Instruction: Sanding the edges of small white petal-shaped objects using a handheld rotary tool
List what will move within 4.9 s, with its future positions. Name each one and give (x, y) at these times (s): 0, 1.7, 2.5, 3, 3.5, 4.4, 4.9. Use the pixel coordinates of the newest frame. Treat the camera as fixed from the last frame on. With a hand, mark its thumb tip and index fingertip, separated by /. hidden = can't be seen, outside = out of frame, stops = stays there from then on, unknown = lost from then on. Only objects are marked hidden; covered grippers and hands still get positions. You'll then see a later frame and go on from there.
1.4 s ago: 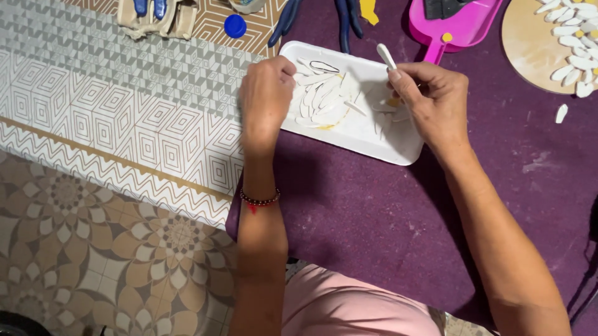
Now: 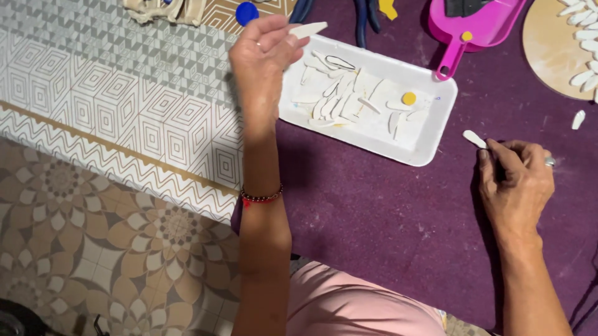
left hand: (297, 38)/(287, 21) (373, 92)/(391, 83) unknown

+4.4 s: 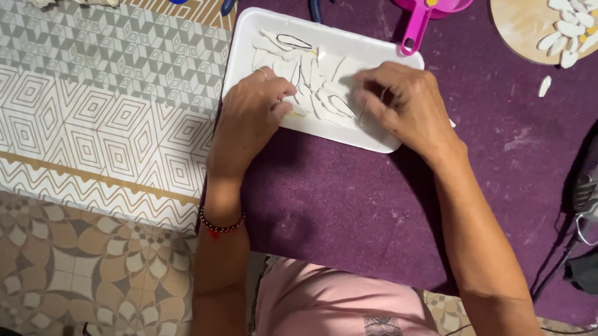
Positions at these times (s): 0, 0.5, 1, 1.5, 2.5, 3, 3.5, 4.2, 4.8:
long white petal piece: (452, 123) (444, 121) (435, 118) (451, 105) (443, 107) (445, 121) (451, 129) stops
white petal piece: (545, 86) (545, 86) (545, 86) (545, 86) (545, 86) (545, 86) (545, 86) (553, 81) (559, 58)
left hand: (281, 103)/(284, 99) (306, 94)/(306, 91) (303, 83)/(296, 67) (248, 74)/(257, 15) (265, 57)/(241, 28) (417, 89)/(432, 76) (502, 24)/outside (502, 31)/outside (522, 33)/(524, 13)
right hand: (359, 93)/(353, 81) (367, 91)/(369, 78) (445, 131)/(441, 111) (455, 115)/(468, 94) (453, 122)/(454, 111) (452, 140)/(457, 144) outside (572, 84)/(591, 82) (579, 65)/(577, 65)

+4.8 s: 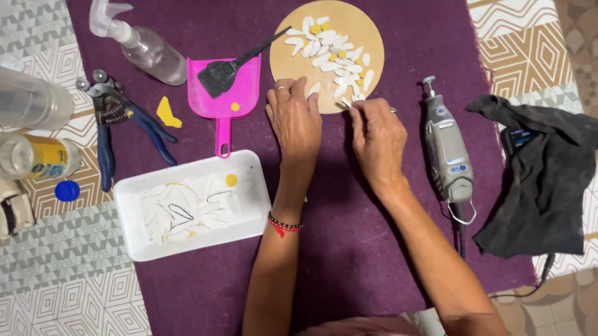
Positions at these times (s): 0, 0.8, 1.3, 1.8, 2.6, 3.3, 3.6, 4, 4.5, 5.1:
white petal piece: hidden (316, 60) (327, 166) stops
white petal piece: hidden hidden hidden hidden (343, 154) (340, 166) stops
white petal piece: hidden hidden hidden hidden (334, 85) (329, 160) (320, 168) stops
white petal piece: hidden hidden hidden hidden hidden hidden (347, 96) (341, 146) stops
left hand: (314, 95)/(305, 82) (313, 70)/(310, 64) (321, 159)/(330, 156) (314, 91)/(312, 80) (333, 88)/(331, 82) (330, 162)/(328, 159) (317, 88)/(316, 82) (334, 75)/(326, 72) (327, 79)/(324, 65) (322, 92)/(324, 67)
right hand: (353, 108)/(354, 107) (352, 35)/(353, 29) (334, 37)/(335, 38) (326, 40)/(329, 35) (339, 154)/(342, 146) (350, 87)/(352, 77) (351, 103)/(355, 96) (356, 127)/(354, 122) (356, 104)/(361, 88) (355, 86)/(351, 79)

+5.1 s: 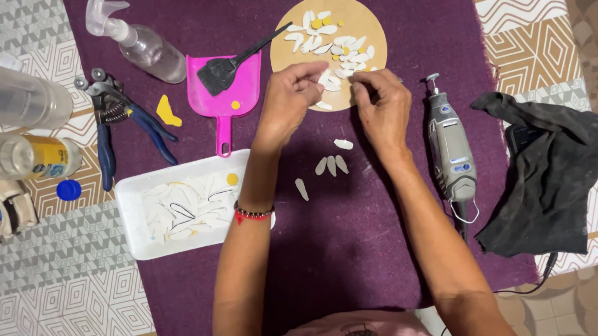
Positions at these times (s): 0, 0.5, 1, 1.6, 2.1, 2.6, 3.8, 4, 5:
gray rotary tool: (451, 147) (451, 147) (451, 147) (451, 147) (451, 147) (451, 147) (437, 164) (416, 193) outside
white petal piece: hidden hidden (356, 42) (370, 31) (344, 119) (344, 135) stops
left hand: (323, 91)/(325, 65) (312, 154)/(320, 151) (301, 149)/(315, 150) (306, 155)/(325, 141) (312, 123)/(317, 128) (323, 59)/(323, 49) (421, 220)/(400, 175) (430, 208)/(404, 165) (554, 329)/(579, 294)
right hand: (357, 84)/(352, 78) (371, 42)/(363, 26) (370, 40)/(366, 39) (375, 36)/(387, 20) (349, 124)/(356, 106) (359, 96)/(357, 88) (433, 212)/(475, 187) (438, 238)/(482, 214) outside

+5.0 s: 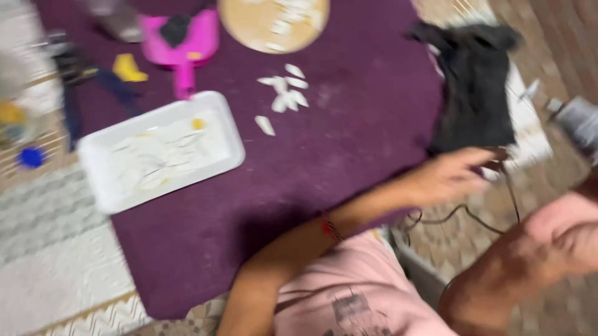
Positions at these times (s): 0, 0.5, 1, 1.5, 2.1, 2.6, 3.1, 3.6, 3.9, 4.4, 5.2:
gray rotary tool: (577, 123) (499, 81) (447, 53) (410, 33) (372, 47) (367, 36) (340, 66) (327, 64) (321, 64) (352, 62) (359, 60)
white petal piece with black outline: (266, 81) (266, 81) (266, 81) (283, 80) (272, 83) (272, 83) hidden hidden hidden hidden (270, 89)
left hand: (486, 189)/(500, 155) (462, 228)/(481, 219) (401, 178)/(409, 159) (271, 96)/(272, 66) (272, 84)/(272, 80) (279, 81)/(275, 78) (313, 70)/(299, 69) (294, 66)/(299, 63) (295, 74)/(300, 67) (302, 77)/(301, 72) (264, 91)/(257, 79)

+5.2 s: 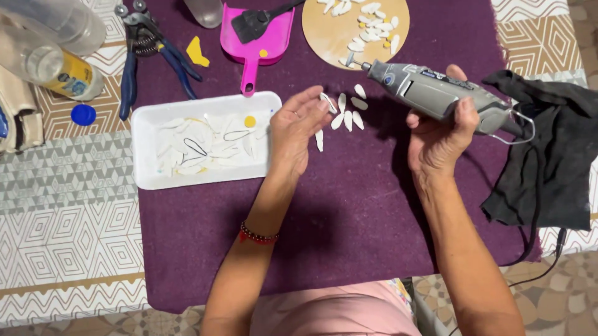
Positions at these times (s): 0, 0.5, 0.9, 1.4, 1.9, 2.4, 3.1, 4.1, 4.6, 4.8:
gray rotary tool: (437, 95) (418, 106) (413, 105) stops
white petal piece with black outline: (328, 103) (321, 98) stops
left hand: (325, 105)/(320, 91) (318, 100)/(309, 89) (319, 100)/(311, 93) stops
right hand: (470, 98)/(455, 70) (435, 111)/(424, 80) (431, 112)/(422, 81) (427, 113)/(418, 83) stops

